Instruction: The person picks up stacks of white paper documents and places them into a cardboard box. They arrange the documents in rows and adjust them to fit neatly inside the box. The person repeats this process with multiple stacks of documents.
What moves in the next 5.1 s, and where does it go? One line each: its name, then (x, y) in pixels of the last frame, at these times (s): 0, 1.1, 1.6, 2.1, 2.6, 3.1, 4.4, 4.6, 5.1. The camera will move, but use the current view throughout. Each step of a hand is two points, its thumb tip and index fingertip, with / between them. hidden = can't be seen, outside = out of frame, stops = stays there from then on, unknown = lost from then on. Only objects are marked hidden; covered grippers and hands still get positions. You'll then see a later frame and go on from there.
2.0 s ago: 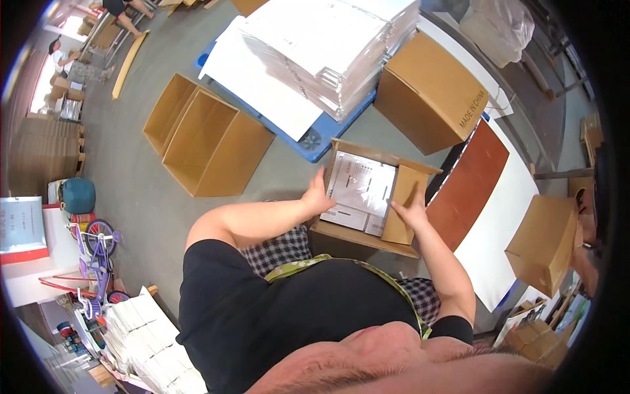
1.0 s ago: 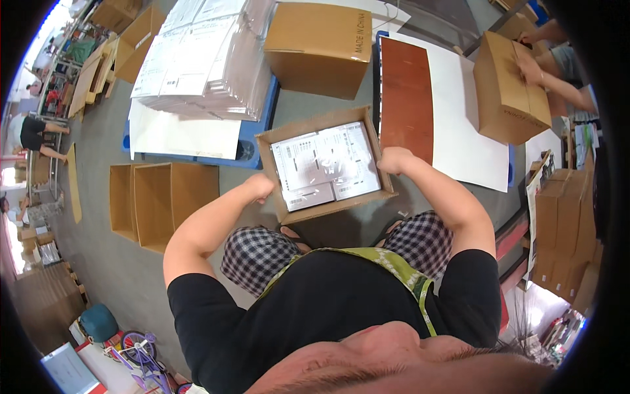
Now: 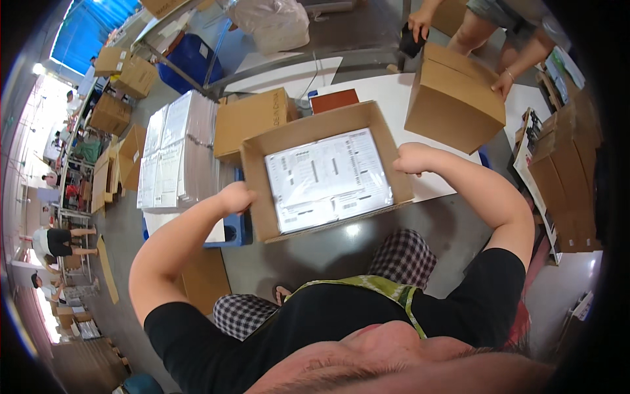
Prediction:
open cardboard box filled with documents: (325, 172) (391, 137) (384, 131) stops
cardboard box marked MADE IN CHINA: (254, 120) (254, 120) (254, 120) (264, 152) (263, 177) (263, 225) (285, 225) stops
stack of wrapped white documents: hidden hidden hidden hidden hidden hidden (189, 170) (185, 166) (185, 183)
left hand: (256, 197)/(248, 208) (348, 142)/(334, 136) (292, 193)/(291, 182) (242, 188)/(219, 188) (279, 234)/(275, 225) (308, 259)/(308, 237) (183, 206)/(167, 200) (181, 205)/(168, 197) (166, 208)/(163, 198)
right hand: (397, 169)/(409, 174) (435, 170)/(433, 186) (285, 162)/(279, 139) (309, 195)/(295, 169) (319, 223)/(327, 209) (304, 219)/(300, 188) (190, 172)/(196, 171) (186, 166)/(193, 166) (191, 192)/(196, 177)

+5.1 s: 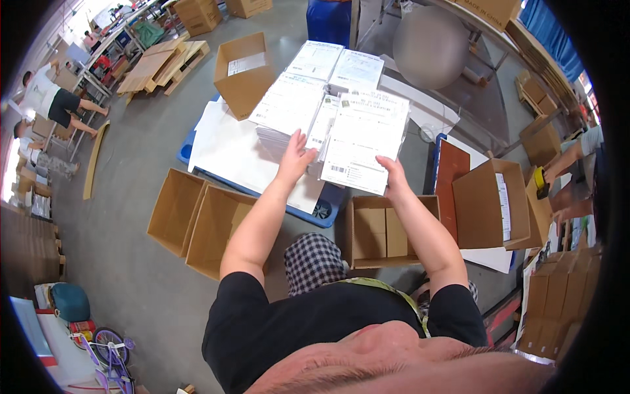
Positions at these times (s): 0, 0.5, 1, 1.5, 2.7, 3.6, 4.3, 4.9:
stack of wrapped white documents: (364, 141) (344, 111) (339, 117) (339, 123) (362, 234) (361, 235) (363, 224) (363, 224)
left hand: (313, 147)/(304, 132) (334, 138)/(317, 115) (336, 143)/(312, 118) (335, 143)/(316, 124) (351, 234)/(342, 212) (352, 235)/(345, 210) (330, 169)/(327, 167) (326, 149)/(325, 149)
right hand: (376, 156)/(374, 144) (366, 134)/(368, 109) (355, 137)/(359, 111) (355, 138)/(364, 110) (370, 231)/(375, 227) (371, 224)/(370, 231) (357, 141)/(354, 146) (349, 126)/(343, 132)

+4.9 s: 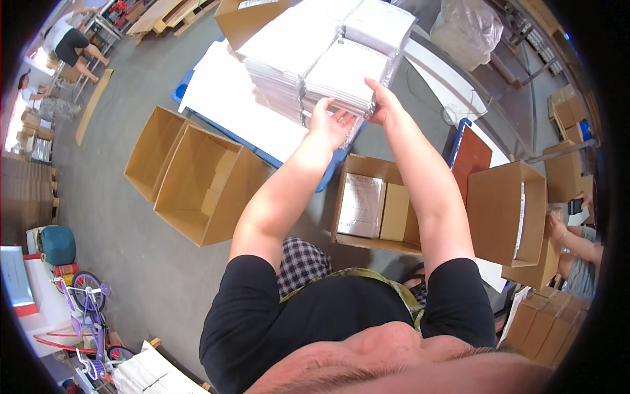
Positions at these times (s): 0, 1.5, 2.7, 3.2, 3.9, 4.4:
cardboard box marked MADE IN CHINA: (386, 205) (386, 205) (386, 205) (399, 210) (388, 213) (389, 214)
stack of wrapped white documents: (346, 76) (359, 74) (402, 223) (397, 214) stops
left hand: (331, 98)/(331, 100) (347, 103)/(312, 71) (393, 217)/(389, 219) (388, 212)/(383, 209) (389, 217)/(380, 209) (387, 214)/(378, 212)
right hand: (366, 78)/(357, 86) (381, 99)/(376, 79) (417, 225)/(409, 228) (436, 227)/(452, 203) (436, 233)/(447, 209) (437, 234)/(449, 210)

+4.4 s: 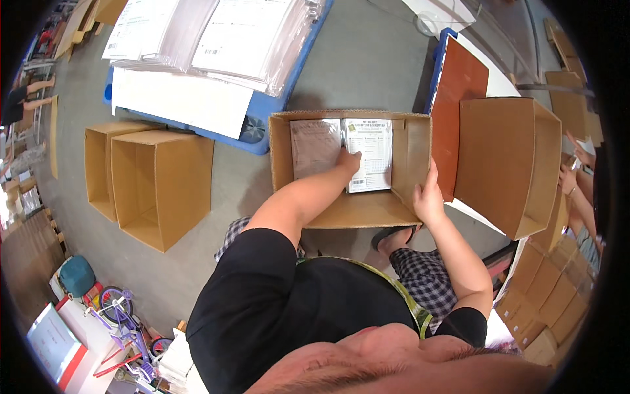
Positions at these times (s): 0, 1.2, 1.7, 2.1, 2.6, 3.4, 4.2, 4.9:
stack of wrapped white documents: (243, 34) (243, 34) (243, 34) (243, 34) (243, 34) (244, 27) (258, 13) (257, 20)
left hand: (360, 154)/(350, 151) (370, 162)/(355, 144) (368, 170)/(348, 148) (342, 178)/(349, 158) (294, 133)/(304, 124) (238, 77)/(256, 68) (252, 75)/(230, 34) (261, 64)/(214, 34)
right hand: (420, 185)/(432, 156) (354, 152)/(347, 141) (370, 151)/(357, 133) (368, 153)/(371, 142) (318, 61)/(313, 60) (279, 23)/(275, 36) (294, 56)/(291, 26) (290, 49)/(285, 37)

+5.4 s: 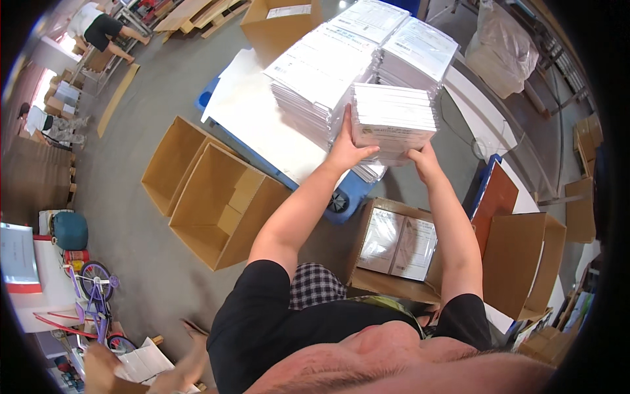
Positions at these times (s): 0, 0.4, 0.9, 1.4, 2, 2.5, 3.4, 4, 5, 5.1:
stack of wrapped white documents: (393, 120) (386, 127) (434, 161) (413, 257) (380, 240) (376, 238) (375, 237) (384, 248) stops
stack of wrapped white documents: hidden hidden hidden (374, 134) (374, 134) (374, 134) (374, 134) (378, 133) (388, 146) (389, 143)
left hand: (376, 151)/(345, 107) (370, 157)/(345, 122) (392, 213)/(395, 170) (380, 267)/(382, 236) (362, 252)/(359, 220) (351, 251)/(354, 229) (359, 244)/(355, 220) (357, 145)/(362, 149) (359, 142)/(367, 140) (373, 149)/(372, 132)
right hand: (406, 153)/(408, 129) (398, 165)/(398, 140) (440, 219)/(443, 178) (432, 258)/(416, 256) (391, 243)/(383, 242) (387, 235)/(383, 232) (395, 225)/(390, 221) (388, 152)/(386, 153) (408, 170)/(408, 158) (409, 177)/(411, 156)

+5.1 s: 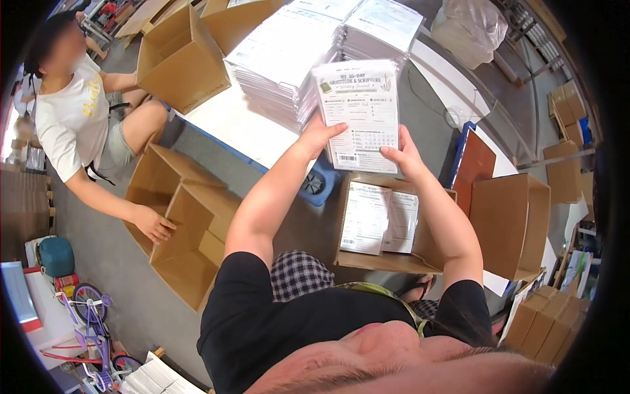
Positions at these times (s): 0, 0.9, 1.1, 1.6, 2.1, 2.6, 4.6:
stack of wrapped white documents: (359, 116) (351, 110) (344, 106) (412, 153) (404, 227) (404, 225) (405, 221)
left hand: (343, 124)/(341, 109) (335, 135)/(317, 110) (332, 134)/(319, 110) (381, 185)/(378, 153) (390, 213)/(385, 215) (397, 221)/(386, 212) (377, 238)/(383, 226)
right hand: (383, 147)/(383, 128) (362, 133)/(357, 119) (359, 131)/(357, 120) (432, 196)/(446, 156) (419, 229)/(419, 225) (432, 244)/(437, 227) (398, 220)/(403, 205)

